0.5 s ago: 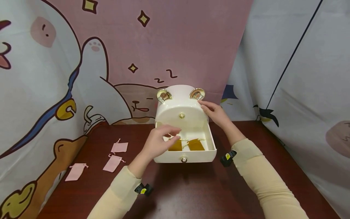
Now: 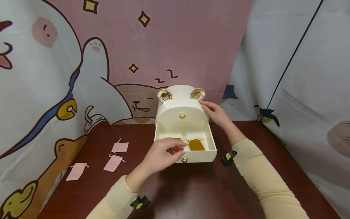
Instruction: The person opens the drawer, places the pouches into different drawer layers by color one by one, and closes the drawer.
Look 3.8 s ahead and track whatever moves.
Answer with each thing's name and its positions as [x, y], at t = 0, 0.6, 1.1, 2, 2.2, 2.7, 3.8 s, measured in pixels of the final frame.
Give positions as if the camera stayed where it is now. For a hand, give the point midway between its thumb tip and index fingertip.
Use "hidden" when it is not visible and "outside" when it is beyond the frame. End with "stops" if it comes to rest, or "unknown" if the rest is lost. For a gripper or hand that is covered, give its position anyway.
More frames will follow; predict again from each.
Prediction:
cream rectangular drawer with gold knob: [185, 147] [185, 147] [185, 146] [184, 144] [184, 141] [184, 136] [183, 128]
left hand: [189, 151] [190, 163] [191, 163] [190, 158] [190, 154] [190, 145] [188, 132]

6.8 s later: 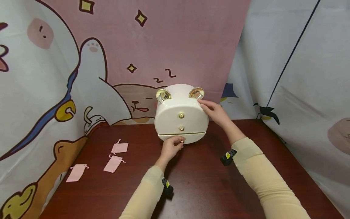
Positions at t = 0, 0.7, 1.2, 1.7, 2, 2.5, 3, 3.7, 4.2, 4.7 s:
cream curved drawer with gold knob: [183, 138] [183, 143] [184, 147] [184, 150] stops
left hand: [188, 142] [189, 153] [190, 161] [190, 167] [190, 169] [190, 167] [185, 160] [159, 148] [141, 146] [127, 148]

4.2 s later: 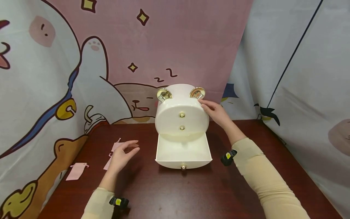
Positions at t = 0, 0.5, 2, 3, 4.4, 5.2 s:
pink drawstring pouch: [109, 165] [109, 165] [114, 164] [117, 165] [153, 148] [180, 148]
left hand: [142, 146] [127, 147] [121, 159] [123, 159] [159, 140] [186, 140]

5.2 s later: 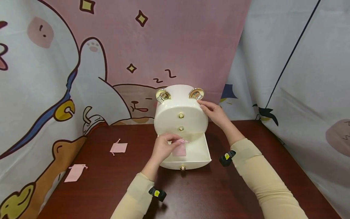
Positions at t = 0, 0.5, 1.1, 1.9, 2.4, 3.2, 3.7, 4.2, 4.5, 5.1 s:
pink drawstring pouch: [179, 148] [189, 151] [188, 155] stops
left hand: [186, 141] [196, 142] [198, 137] [191, 138] [182, 140] [157, 143] [140, 143] [126, 142] [119, 142] [114, 143]

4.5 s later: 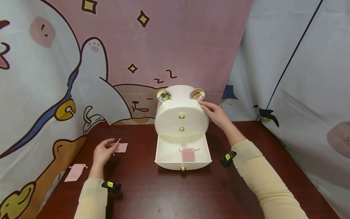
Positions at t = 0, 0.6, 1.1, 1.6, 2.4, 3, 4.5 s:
pink drawstring pouch: [121, 148] [121, 148] [120, 148] [122, 149] [125, 151] [135, 147] [164, 146]
left hand: [119, 142] [114, 143] [115, 146] [117, 148] [121, 148] [131, 143] [163, 139]

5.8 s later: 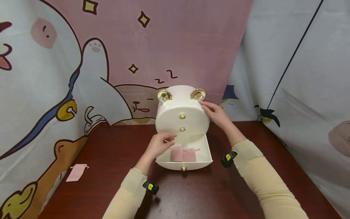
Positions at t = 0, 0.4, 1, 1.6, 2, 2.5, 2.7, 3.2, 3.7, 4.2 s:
left hand: [179, 140] [173, 142] [155, 146] [129, 150] [111, 152] [91, 157] [86, 160] [83, 162] [84, 163] [86, 167]

